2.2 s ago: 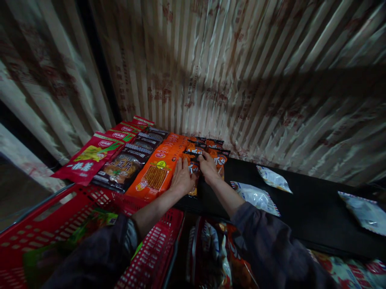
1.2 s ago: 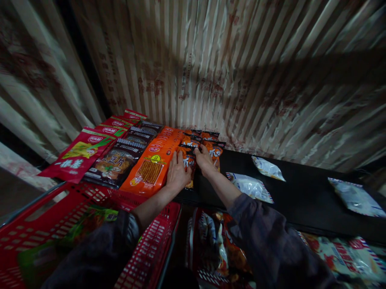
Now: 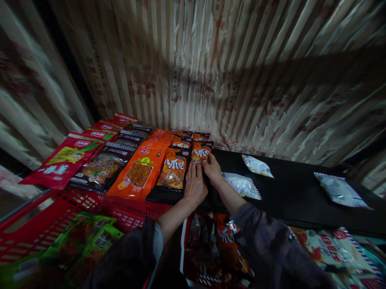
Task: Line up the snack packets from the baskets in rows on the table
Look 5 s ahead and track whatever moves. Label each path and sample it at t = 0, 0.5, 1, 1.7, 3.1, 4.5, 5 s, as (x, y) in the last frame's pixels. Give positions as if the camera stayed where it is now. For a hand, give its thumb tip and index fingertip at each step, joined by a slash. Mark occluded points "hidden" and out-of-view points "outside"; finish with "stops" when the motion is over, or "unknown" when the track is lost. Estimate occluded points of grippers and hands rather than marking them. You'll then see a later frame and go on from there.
orange and black snack packet: (200, 155) (200, 154) (200, 155) (201, 157) (218, 155) stops
orange and black snack packet: (232, 245) (232, 245) (232, 245) (232, 245) (231, 251) (236, 193) (237, 198)
left hand: (200, 183)/(200, 164) (201, 183)/(199, 165) (200, 180)/(198, 165) (200, 182)/(200, 165) (236, 237)/(234, 235) (243, 175)/(235, 170) (248, 181)/(241, 175)
right hand: (204, 160)/(206, 152) (204, 162)/(206, 156) (208, 152)/(209, 151) (209, 155)/(211, 152) (238, 231)/(233, 229) (257, 172)/(247, 174) (258, 172)/(254, 180)

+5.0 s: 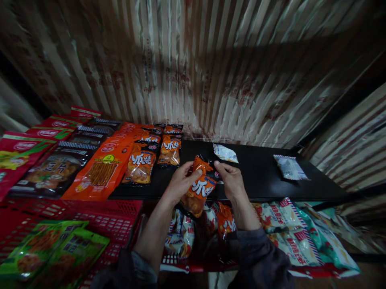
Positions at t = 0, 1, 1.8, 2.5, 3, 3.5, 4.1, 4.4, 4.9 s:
orange and black snack packet: (199, 187) (189, 184) (195, 168) (191, 163) (186, 160) (191, 163) (198, 178) (195, 185) (191, 183)
left hand: (205, 171)/(202, 165) (171, 152)/(167, 159) (178, 153)/(179, 156) (193, 162)/(190, 162) (187, 158)/(181, 156) (180, 157)/(174, 158) (178, 163)/(176, 158) (181, 160)/(177, 166) (172, 155)/(168, 163)
right hand: (214, 162)/(213, 169) (216, 172)/(202, 174) (204, 178)/(200, 175) (204, 173)/(200, 167) (196, 179)/(203, 180) (202, 182)/(207, 180) (222, 188)/(221, 182) (219, 196)/(217, 192) (214, 189)/(209, 185)

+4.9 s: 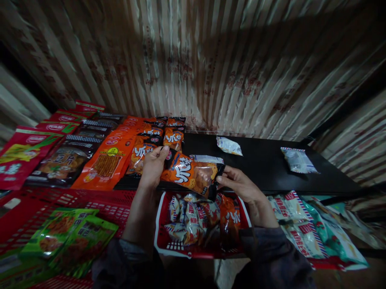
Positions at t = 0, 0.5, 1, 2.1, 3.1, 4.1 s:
orange and black snack packet: (192, 174) (191, 169) (193, 167) (181, 162) (177, 164) (170, 163)
left hand: (173, 146)/(169, 155) (169, 146)/(168, 154) (163, 143)/(168, 146) (152, 139)/(158, 145) (158, 143)/(159, 143) (145, 150)/(141, 149)
right hand: (215, 180)/(210, 176) (218, 168)/(217, 174) (223, 171)/(220, 171) (210, 185)/(198, 178) (182, 196)/(174, 195) (185, 189)/(178, 184)

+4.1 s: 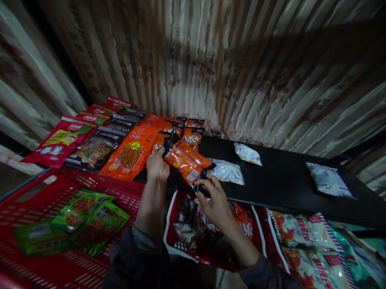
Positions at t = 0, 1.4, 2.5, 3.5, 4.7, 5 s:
orange and black snack packet: (188, 162) (194, 177) (200, 176) (196, 179) (203, 166) (207, 161)
left hand: (165, 147)/(162, 145) (180, 150)/(175, 148) (180, 150)/(175, 153) unknown
right hand: (200, 191)/(195, 184) (211, 187)/(213, 183) (223, 182)/(228, 171) (204, 205)/(206, 184) (219, 177)/(214, 171) (218, 174)/(216, 169)

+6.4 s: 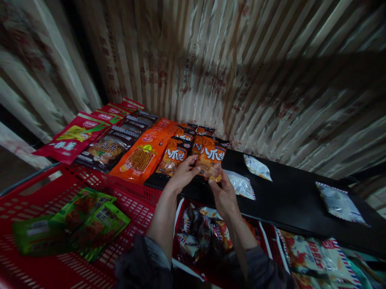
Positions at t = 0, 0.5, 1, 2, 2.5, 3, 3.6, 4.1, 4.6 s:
orange and black snack packet: (210, 160) (203, 158) (201, 162) stops
left hand: (201, 169)/(200, 157) (188, 167)/(192, 163) (191, 170)/(195, 170) (194, 171)/(192, 167) stops
right hand: (209, 180)/(216, 165) (204, 175)/(210, 162) (201, 181)/(206, 169) (204, 178)/(209, 165) (204, 178)/(211, 163) (203, 178)/(209, 160) (202, 179)/(210, 161) (201, 179)/(209, 162) (201, 180)/(208, 164)

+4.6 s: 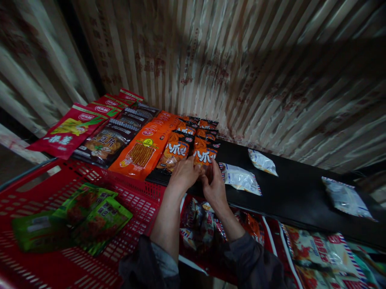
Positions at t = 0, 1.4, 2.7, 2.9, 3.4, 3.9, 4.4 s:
orange and black snack packet: (253, 229) (253, 229) (253, 247) (258, 250) (260, 192) (255, 195) (256, 203)
left hand: (197, 166)/(195, 161) (205, 165)/(203, 165) unknown
right hand: (205, 175)/(211, 158) (227, 191)/(227, 173) (257, 223)/(258, 226) (266, 228)/(267, 230) (312, 178)/(295, 173) (279, 172)/(273, 180) (273, 177)/(273, 183)

